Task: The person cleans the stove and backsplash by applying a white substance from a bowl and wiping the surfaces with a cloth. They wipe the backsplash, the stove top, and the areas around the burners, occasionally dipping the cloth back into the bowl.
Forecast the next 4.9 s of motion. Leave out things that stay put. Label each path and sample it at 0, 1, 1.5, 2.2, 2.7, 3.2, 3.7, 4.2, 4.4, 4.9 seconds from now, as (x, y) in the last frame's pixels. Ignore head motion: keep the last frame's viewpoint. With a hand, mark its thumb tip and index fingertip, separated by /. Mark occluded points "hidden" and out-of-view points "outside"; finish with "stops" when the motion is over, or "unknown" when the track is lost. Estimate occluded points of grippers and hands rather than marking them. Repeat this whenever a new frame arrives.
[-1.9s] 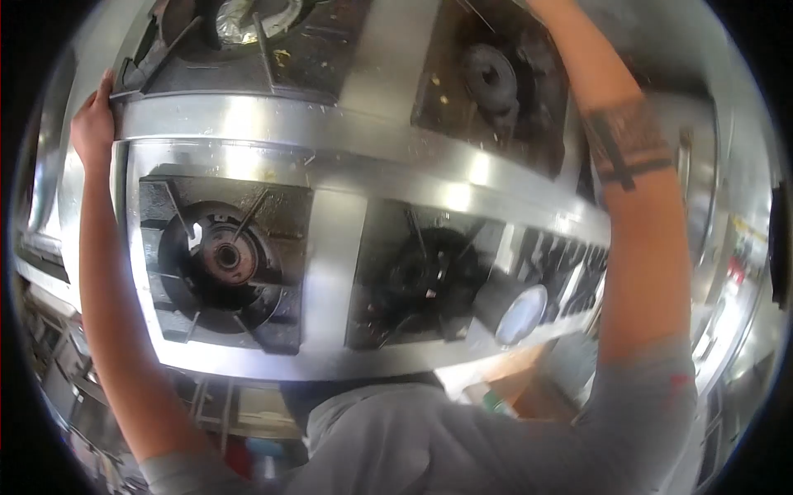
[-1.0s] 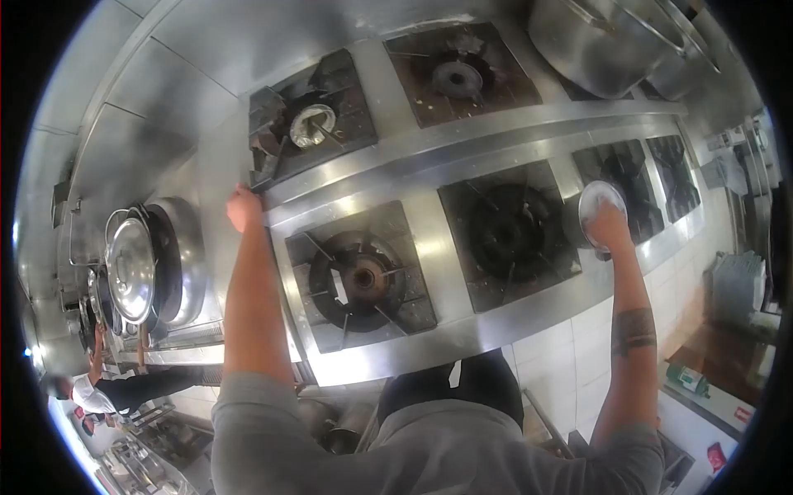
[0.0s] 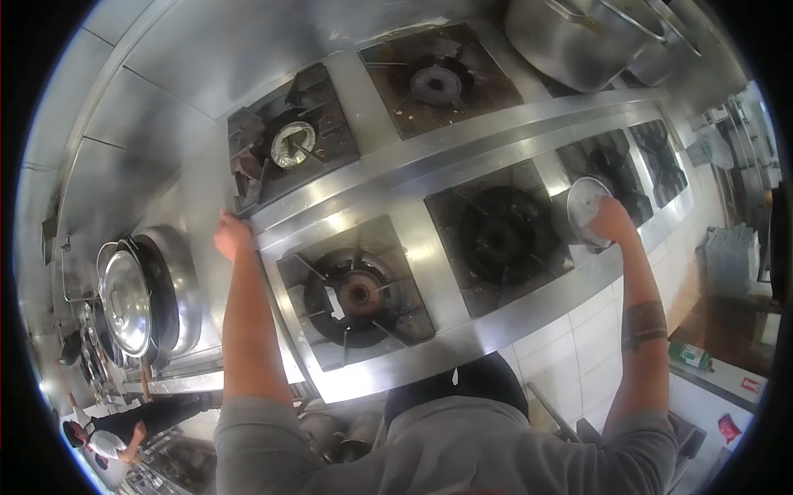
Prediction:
soapy cleaning cloth: (596, 208) (613, 194) (607, 188) (345, 10) (375, 19) outside outside outside outside outside
right hand: (593, 219)/(598, 201) (608, 199)/(608, 183) (616, 168)/(609, 156) (335, 24)/(348, 9) (350, 27)/(364, 22) outside outside outside outside outside

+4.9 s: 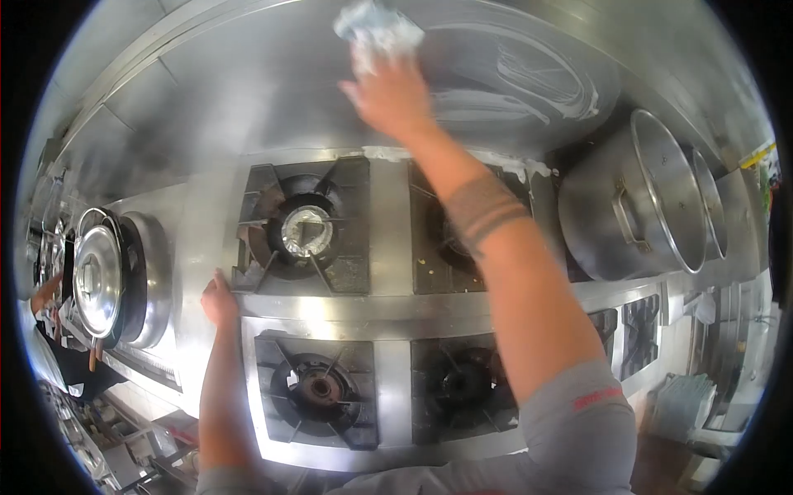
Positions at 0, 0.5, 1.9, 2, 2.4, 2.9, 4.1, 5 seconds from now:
soapy cleaning cloth: (377, 28) (556, 8) outside outside outside outside (397, 80) (442, 112)
right hand: (357, 73)/(369, 38) outside/(550, 3) outside outside (106, 97)/(121, 82) outside (377, 99)/(385, 84) (394, 108)/(403, 107)

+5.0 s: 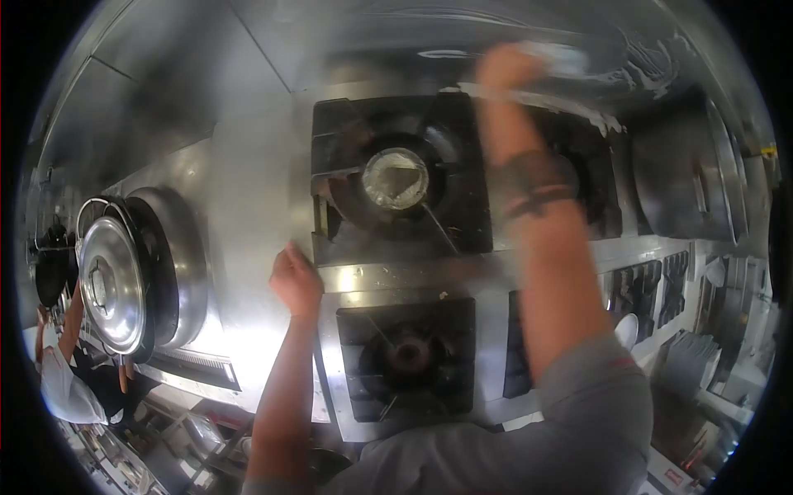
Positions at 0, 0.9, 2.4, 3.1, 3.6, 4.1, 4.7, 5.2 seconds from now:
soapy cleaning cloth: (555, 59) (448, 72) (299, 90) (262, 146) (322, 299) (386, 290) (495, 94) (510, 209)
left hand: (289, 240)/(301, 256) (295, 240)/(303, 258) (279, 247)/(279, 240) (267, 273)/(265, 261) (254, 317)/(255, 307) (297, 235)/(297, 228) (305, 243)/(305, 236) (308, 245)/(305, 232)
right hand: (502, 45)/(508, 46) (410, 66)/(428, 60) (298, 97)/(300, 86) (269, 158)/(273, 148) (343, 313)/(336, 300) (394, 306)/(390, 287) (502, 116)/(502, 102) (513, 222)/(508, 212)

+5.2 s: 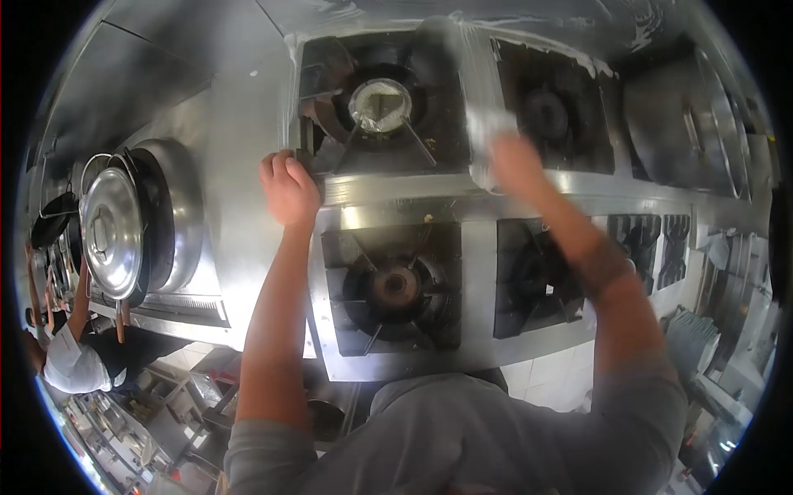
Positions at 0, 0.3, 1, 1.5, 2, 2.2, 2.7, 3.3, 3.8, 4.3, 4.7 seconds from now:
soapy cleaning cloth: (491, 129) (476, 60) (506, 188) (619, 278) (644, 183) (618, 150) (617, 119) (602, 62) (595, 65) (604, 71) (589, 54)
right hand: (493, 141)/(488, 132) (478, 99)/(479, 94) (508, 207)/(511, 186) (612, 277)/(614, 272) (642, 189)/(650, 178) (611, 154)/(617, 141) (613, 127)/(617, 113) (598, 59)/(601, 63) (594, 65)/(595, 55) (599, 73)/(606, 73) (589, 55)/(590, 48)

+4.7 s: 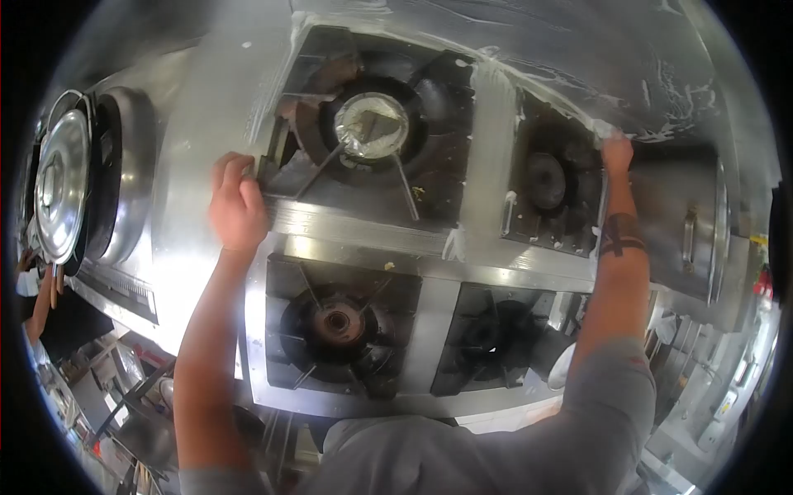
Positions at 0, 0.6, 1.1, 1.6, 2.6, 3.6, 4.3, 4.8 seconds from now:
soapy cleaning cloth: (607, 131) (282, 22) (210, 165) (532, 261) (504, 265) (458, 260) (473, 301) (243, 259)
left hand: (243, 174)/(249, 156) (232, 180)/(229, 160) (185, 225)/(187, 214) (242, 180)/(239, 167) (236, 165)/(235, 171) (182, 258)/(189, 250) (189, 383)/(194, 379) (208, 408)/(213, 402)
right hand: (607, 133)/(610, 125) (288, 18)/(298, 13) (218, 178)/(222, 166) (503, 275)/(526, 260) (478, 264)/(489, 262) (411, 237)/(420, 238) (452, 304)/(474, 291) (252, 264)/(252, 253)

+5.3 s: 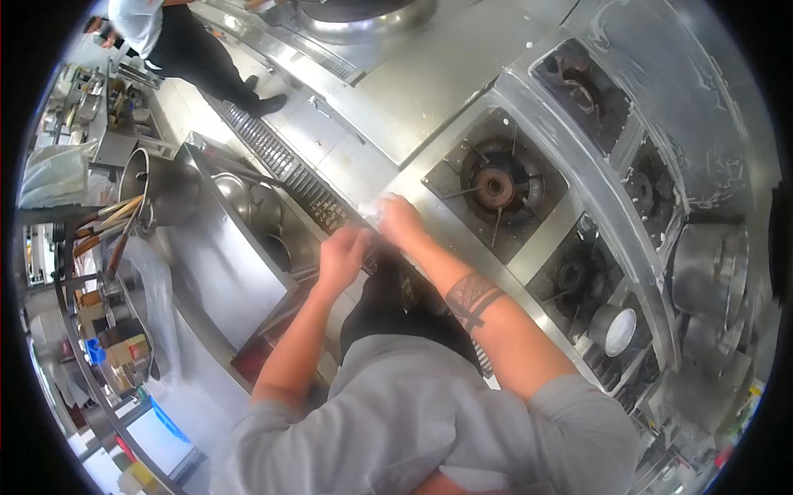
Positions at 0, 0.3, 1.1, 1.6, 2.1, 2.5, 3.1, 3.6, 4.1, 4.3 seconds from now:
soapy cleaning cloth: (375, 210) (403, 154) (520, 28) (466, 29) (492, 3) (441, 46) (361, 110) (385, 113) (504, 288) (557, 341)
left hand: (366, 229)/(366, 232) (351, 258)/(351, 260) (341, 47)/(342, 54) (345, 46)/(344, 51) (343, 46)/(343, 49) (344, 46)/(344, 50) (345, 47)/(345, 51) (342, 61)/(341, 65) (422, 174)/(421, 173) (448, 223)/(446, 221)
right hand: (385, 210)/(380, 203) (411, 167)/(405, 153) (506, 17)/(534, 25) (452, 37)/(468, 19) (483, 14)/(487, 2) (435, 54)/(440, 39) (362, 116)/(357, 103) (374, 128)/(371, 116) (493, 296)/(499, 275) (552, 343)/(562, 334)

